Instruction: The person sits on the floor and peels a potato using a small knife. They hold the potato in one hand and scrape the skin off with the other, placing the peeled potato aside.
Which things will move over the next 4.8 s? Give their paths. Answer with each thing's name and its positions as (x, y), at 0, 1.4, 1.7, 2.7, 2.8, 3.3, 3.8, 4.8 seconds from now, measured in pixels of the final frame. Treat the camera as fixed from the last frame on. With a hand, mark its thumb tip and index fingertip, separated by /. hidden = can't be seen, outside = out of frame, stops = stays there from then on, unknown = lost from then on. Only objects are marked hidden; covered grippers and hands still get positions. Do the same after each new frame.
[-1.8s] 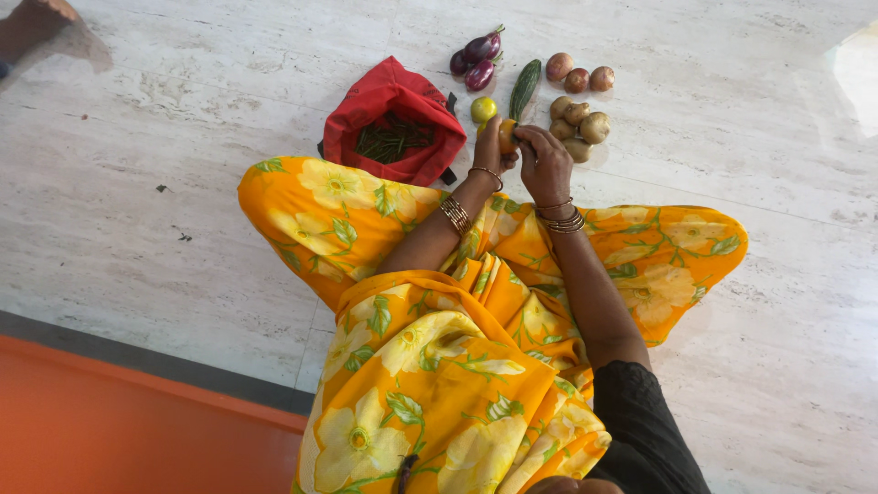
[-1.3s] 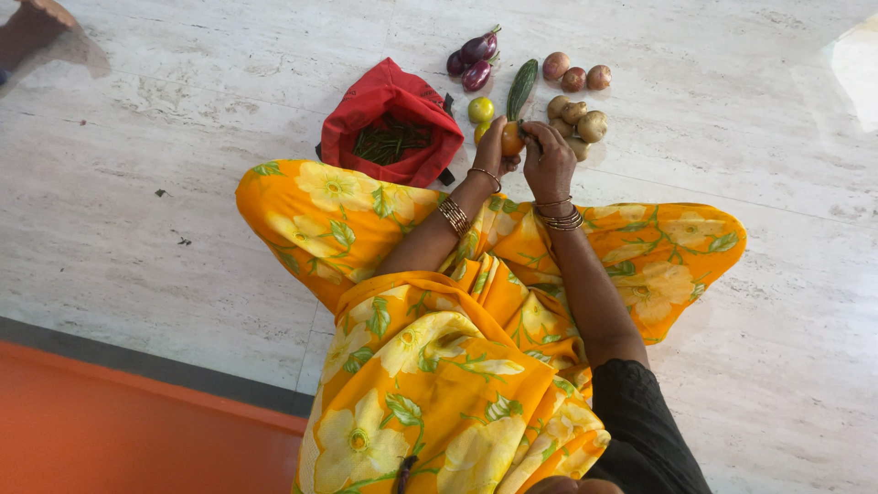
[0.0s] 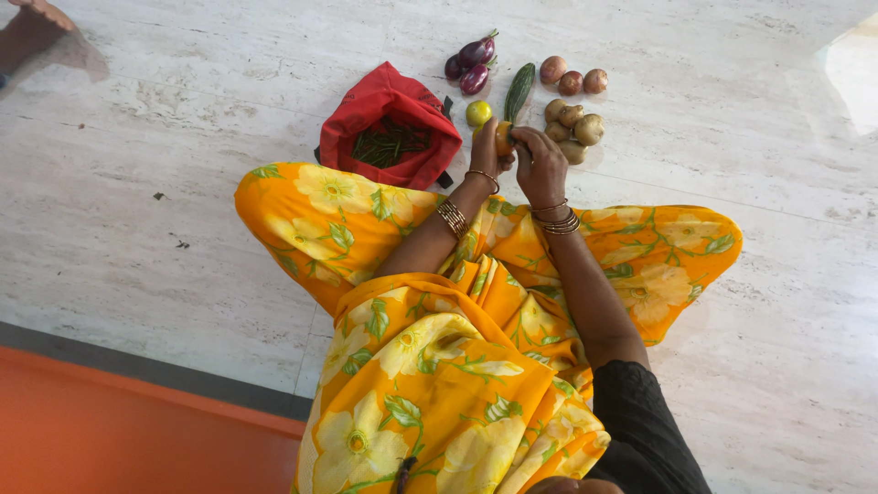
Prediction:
yellow-orange tomato: (503, 137) (505, 141) (506, 142) (464, 112) (463, 110) (459, 89) stops
small dark scraping tool: (512, 137) (509, 136) (509, 132) (534, 145) (534, 144) (548, 108) (567, 103) (513, 122)
left hand: (491, 116)/(505, 133) (494, 117)/(508, 135) (496, 115)/(511, 133) (473, 119)/(465, 98) (473, 118)/(464, 96) (480, 99)/(474, 103) (420, 22)/(440, 6) (383, 109)/(372, 122)
right hand: (520, 145)/(516, 132) (519, 143)/(514, 131) (520, 140)/(515, 130) (540, 151)/(540, 140) (540, 149)/(540, 138) (554, 116)/(556, 104) (575, 109)/(573, 96) (519, 128)/(516, 116)

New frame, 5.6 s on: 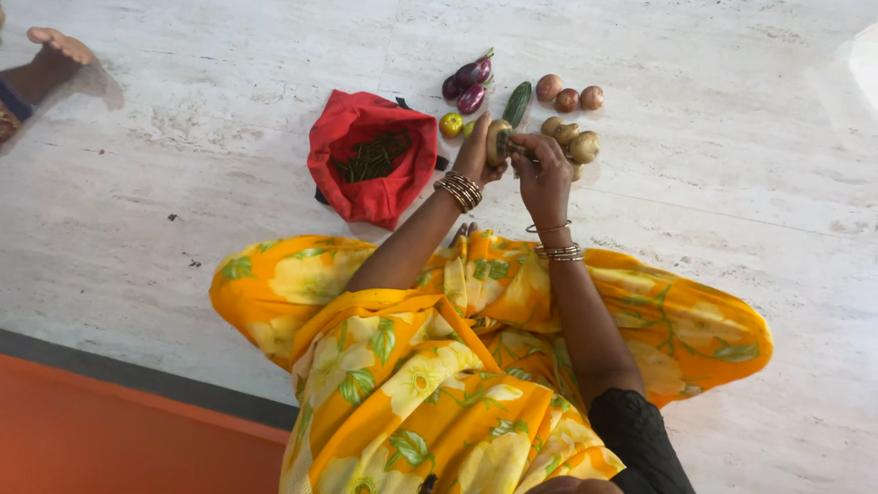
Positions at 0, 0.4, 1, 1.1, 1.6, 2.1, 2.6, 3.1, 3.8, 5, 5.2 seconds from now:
small dark scraping tool: (508, 144) (517, 166) (506, 174) (497, 177) (498, 175) (512, 169) (508, 175) (516, 173) (515, 170) (501, 171) (504, 171)
brown potato: (498, 141) (513, 166) (497, 182) (490, 183) (489, 167) (503, 174) stops
left hand: (484, 116)/(504, 140) (496, 140)/(517, 162) (481, 159)/(499, 175) (474, 159)/(494, 173) (469, 145)/(493, 156) (493, 148)/(508, 164) (487, 144)/(504, 159) (493, 147)/(509, 164) (491, 146)/(510, 160) (486, 144)/(500, 157) (487, 148)/(503, 163)
right hand: (517, 155)/(518, 139) (532, 177)/(523, 165) (518, 177)/(509, 167) (509, 187)/(499, 174) (508, 187)/(501, 174) (521, 176)/(516, 164) (516, 184)/(511, 174) (524, 176)/(519, 165) (523, 174)/(520, 165) (512, 185)/(502, 171) (513, 179)/(507, 168)

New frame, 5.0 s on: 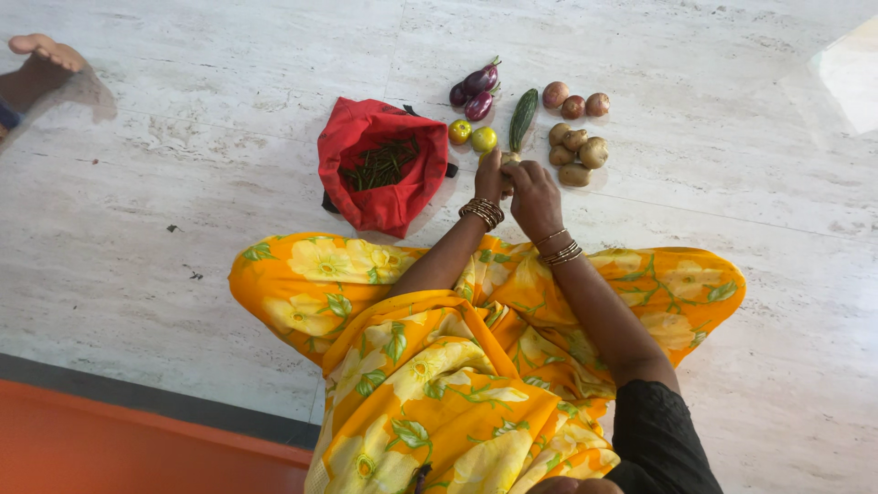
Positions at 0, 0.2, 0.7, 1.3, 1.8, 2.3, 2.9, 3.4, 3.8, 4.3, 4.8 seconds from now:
right hand: (516, 182)/(507, 168) (518, 177)/(511, 166) (518, 179)/(513, 168) (527, 167)/(522, 158) (513, 180)/(509, 168) (523, 169)/(517, 156) (515, 180)/(509, 168) (527, 173)/(522, 159) (528, 175)/(523, 162) (516, 187)/(509, 172) (529, 176)/(524, 160)

